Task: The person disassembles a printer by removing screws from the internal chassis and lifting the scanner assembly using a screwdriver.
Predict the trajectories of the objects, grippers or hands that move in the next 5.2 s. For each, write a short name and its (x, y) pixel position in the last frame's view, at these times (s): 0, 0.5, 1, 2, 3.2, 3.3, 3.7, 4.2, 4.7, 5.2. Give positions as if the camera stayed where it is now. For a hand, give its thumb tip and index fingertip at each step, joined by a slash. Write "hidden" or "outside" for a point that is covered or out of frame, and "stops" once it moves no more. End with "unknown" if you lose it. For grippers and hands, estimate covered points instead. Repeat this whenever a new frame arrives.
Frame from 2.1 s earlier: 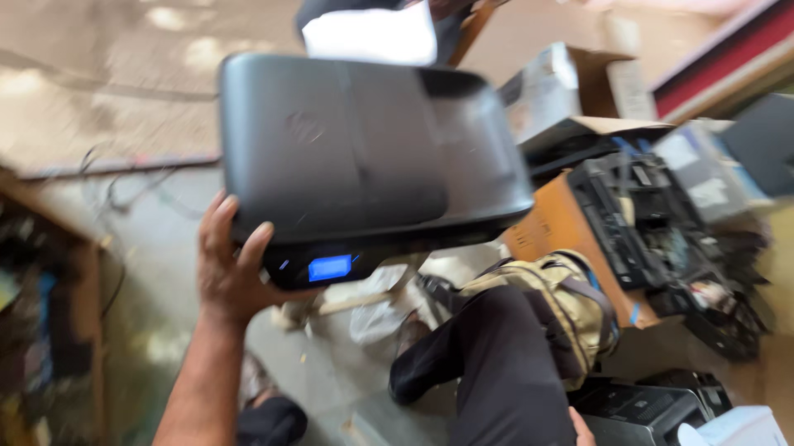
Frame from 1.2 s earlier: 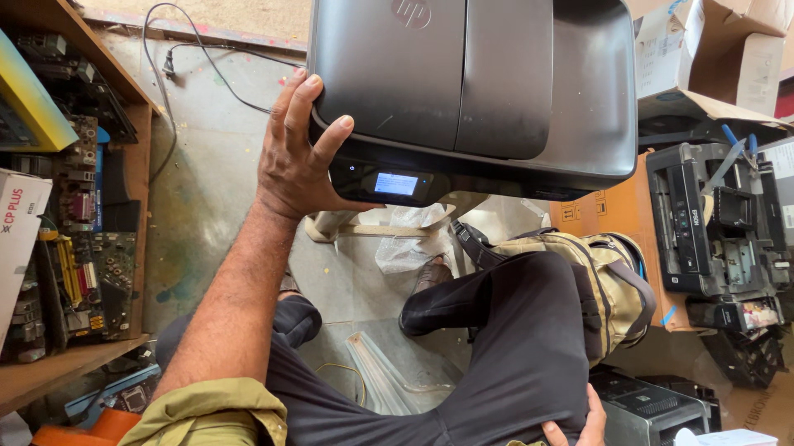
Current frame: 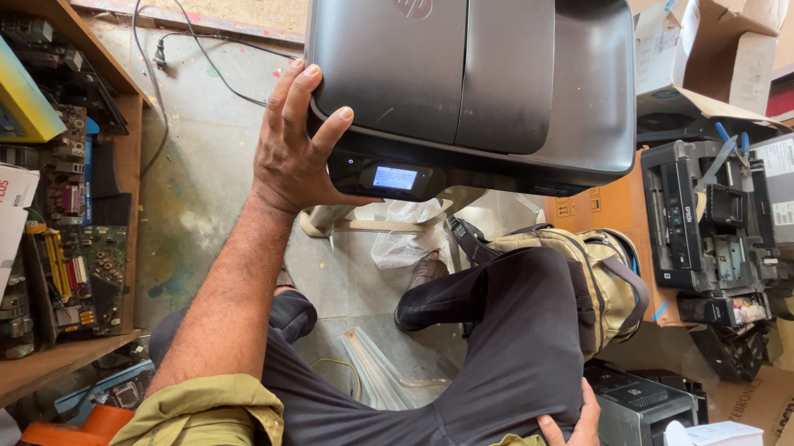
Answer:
left hand: (382, 185)/(351, 111) (384, 185)/(352, 112) (390, 183)/(360, 116) (385, 189)/(357, 114) (461, 244)/(420, 197) (458, 243)/(419, 196) (468, 238)/(437, 190) (473, 235)/(436, 186) (458, 234)/(428, 190) (460, 227)/(435, 190)
right hand: (545, 412)/(585, 379) (519, 358)/(569, 313) (395, 247)/(418, 195) (443, 201)/(526, 142) (474, 176)/(543, 127) (476, 177)/(546, 127) (476, 181)/(542, 129) (477, 181)/(544, 133) stops

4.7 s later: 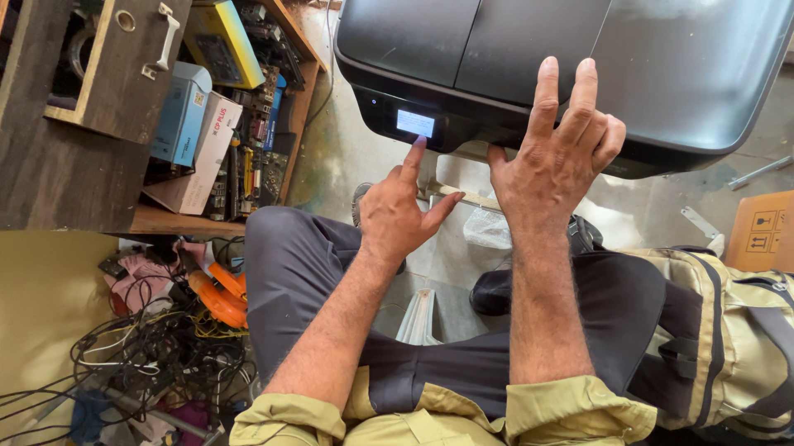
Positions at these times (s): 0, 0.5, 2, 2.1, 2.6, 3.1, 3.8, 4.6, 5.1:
left hand: (456, 195)/(414, 134) (457, 186)/(410, 130) (445, 170)/(379, 114) (446, 170)/(382, 114) (467, 180)/(416, 125) (461, 177)/(406, 130) stops
right hand: (501, 140)/(551, 73) (496, 140)/(550, 71) (495, 144)/(549, 68) (495, 144)/(548, 69) (493, 141)/(549, 67) (494, 143)/(550, 67) (491, 141)/(551, 68) stops

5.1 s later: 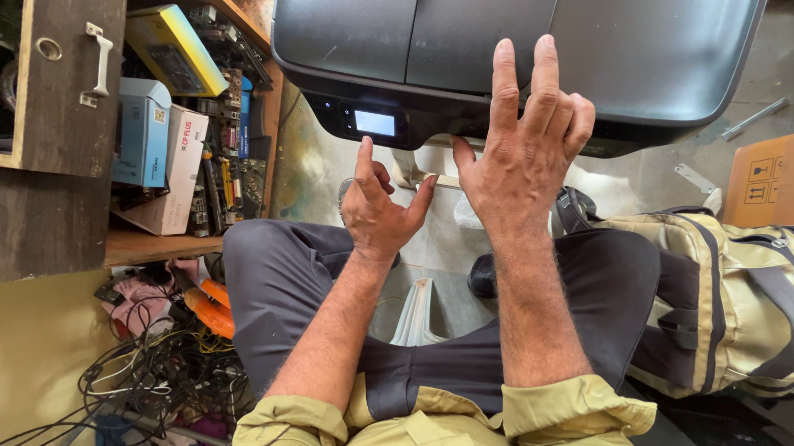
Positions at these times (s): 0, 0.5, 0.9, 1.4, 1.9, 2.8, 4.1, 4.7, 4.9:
black HP printer: (514, 64) (514, 64) (514, 64) (467, 69) (444, 81) (442, 74) (434, 82) stops
left hand: (433, 177)/(364, 141) (427, 174)/(357, 137) (306, 121)/(282, 88) (368, 131)/(292, 76) (401, 151)/(297, 94) (392, 144)/(306, 99) (396, 147)/(304, 99) (344, 125)/(310, 95) (342, 117)/(309, 93)
right hand: (458, 142)/(506, 58) (455, 136)/(508, 58) (460, 135)/(508, 54) (468, 127)/(516, 52) (476, 137)/(527, 62) (468, 139)/(524, 61) (470, 144)/(522, 69) stops

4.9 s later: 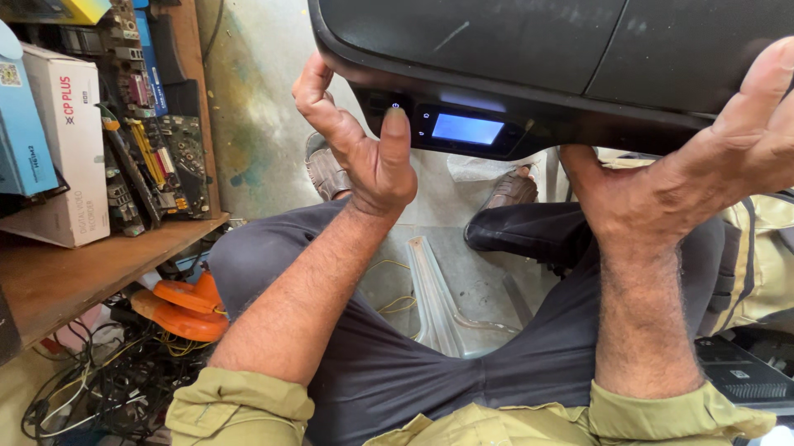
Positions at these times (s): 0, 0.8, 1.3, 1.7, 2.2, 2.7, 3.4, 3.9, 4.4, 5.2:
black HP printer: (556, 67) (553, 67) (553, 64) (570, 65) (773, 68) outside stops
left hand: (399, 116)/(325, 66) (375, 116)/(332, 52) (410, 156)/(328, 60) (393, 141)/(326, 43) (315, 109)/outside (229, 172)/(211, 183) (266, 164)/(240, 172) (313, 194)/(260, 185) (300, 208)/(264, 219) (305, 224)/(265, 223)
right hand: (578, 145)/(753, 89) (576, 148)/(756, 88) (575, 149)/(762, 92) (579, 145)/(778, 71) (563, 125)/(761, 46) (585, 122)/outside (588, 135)/(780, 72) (595, 132)/(781, 84) (529, 293)/(649, 230) (574, 397)/(705, 341)

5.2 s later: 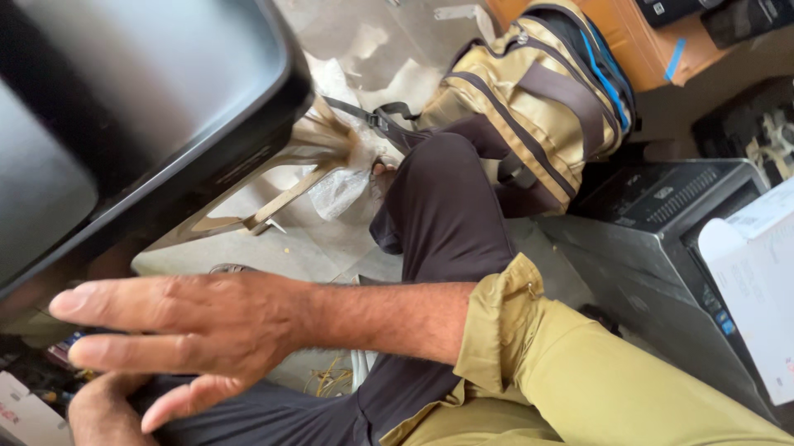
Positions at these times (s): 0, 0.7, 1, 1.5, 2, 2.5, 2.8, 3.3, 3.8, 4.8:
left hand: (210, 351)/(192, 371) (228, 327)/(203, 345) (232, 320)/(207, 338) (224, 324)/(204, 344) (187, 343)/(164, 364) (186, 343)/(159, 366) (183, 344)/(160, 364) (184, 344)/(161, 364) (194, 350)/(165, 370) (156, 341)/(150, 366)
right hand: (158, 409)/(95, 340) (128, 413)/(64, 339) (108, 427)/(36, 366) (206, 353)/(161, 318) (269, 312)/(234, 273) (271, 313)/(241, 275) (271, 311)/(241, 273) (272, 311)/(243, 272) (276, 315)/(244, 277) (221, 304)/(220, 284)

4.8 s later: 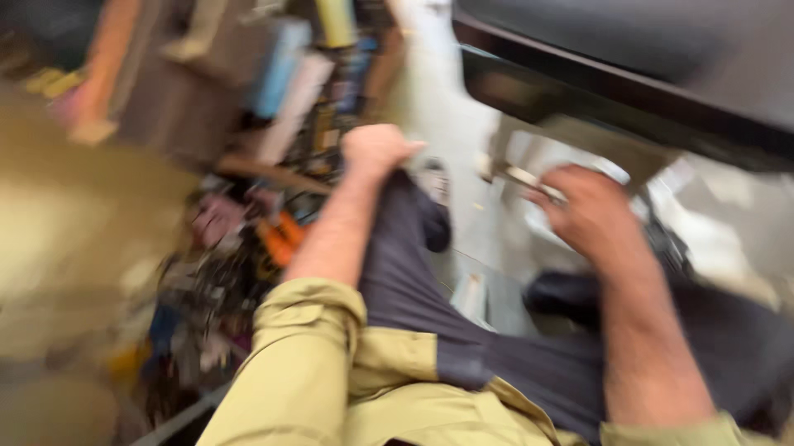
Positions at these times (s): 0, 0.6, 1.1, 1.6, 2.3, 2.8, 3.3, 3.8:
yellow and black screwdriver: hidden hidden hidden (172, 257) (462, 213) (430, 216) (426, 219) (434, 216)
left hand: (423, 145)/(392, 147) (93, 107)/(101, 99) (121, 101)/(126, 95) (260, 230)/(258, 221) (389, 158)/(353, 107) (392, 147)/(367, 145) (395, 137)/(377, 139) (391, 136)/(375, 137)
right hand: (525, 198)/(539, 189) (530, 205)/(537, 182) (526, 205)/(533, 182) (449, 239)/(450, 209) (456, 215)/(437, 211) (436, 237)/(433, 222) (439, 250)/(425, 219) (437, 237)/(447, 226)

